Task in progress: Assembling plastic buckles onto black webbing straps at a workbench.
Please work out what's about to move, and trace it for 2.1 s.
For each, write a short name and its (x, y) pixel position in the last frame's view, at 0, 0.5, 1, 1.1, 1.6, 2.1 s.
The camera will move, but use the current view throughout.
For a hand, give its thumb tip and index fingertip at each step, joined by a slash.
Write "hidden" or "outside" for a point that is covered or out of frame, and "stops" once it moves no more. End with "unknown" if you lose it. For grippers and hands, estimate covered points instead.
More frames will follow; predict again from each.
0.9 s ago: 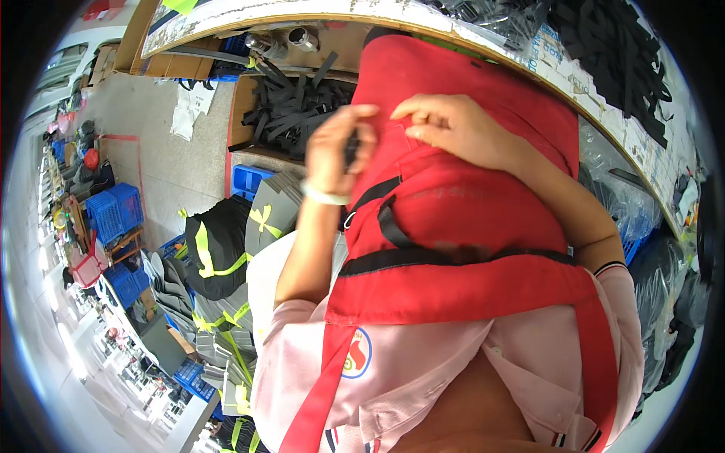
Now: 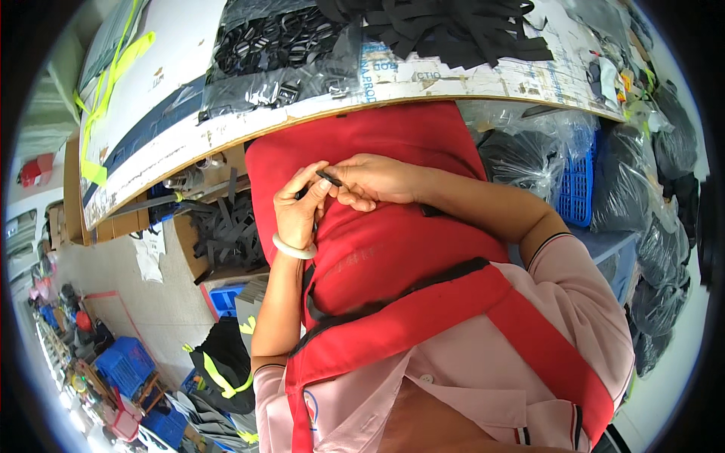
handful of black plastic buckles: (302, 193) (320, 208) (314, 208) (313, 200) (312, 197) (310, 195)
black plastic buckle: (330, 178) (323, 169) (314, 168) (306, 165) (321, 158) (326, 165)
black webbing strap: hidden hidden hidden hidden (384, 124) (371, 185)
left hand: (328, 183)/(326, 165) (319, 172)/(331, 172) (303, 165)/(320, 171) (300, 166)/(317, 169) (323, 173)/(327, 170) (329, 178)/(325, 168)
right hand: (330, 168)/(332, 198) (375, 124)/(369, 121) (418, 48)/(397, 39) (425, 45)/(405, 33) (353, 181)/(342, 173) (342, 164)/(343, 177)

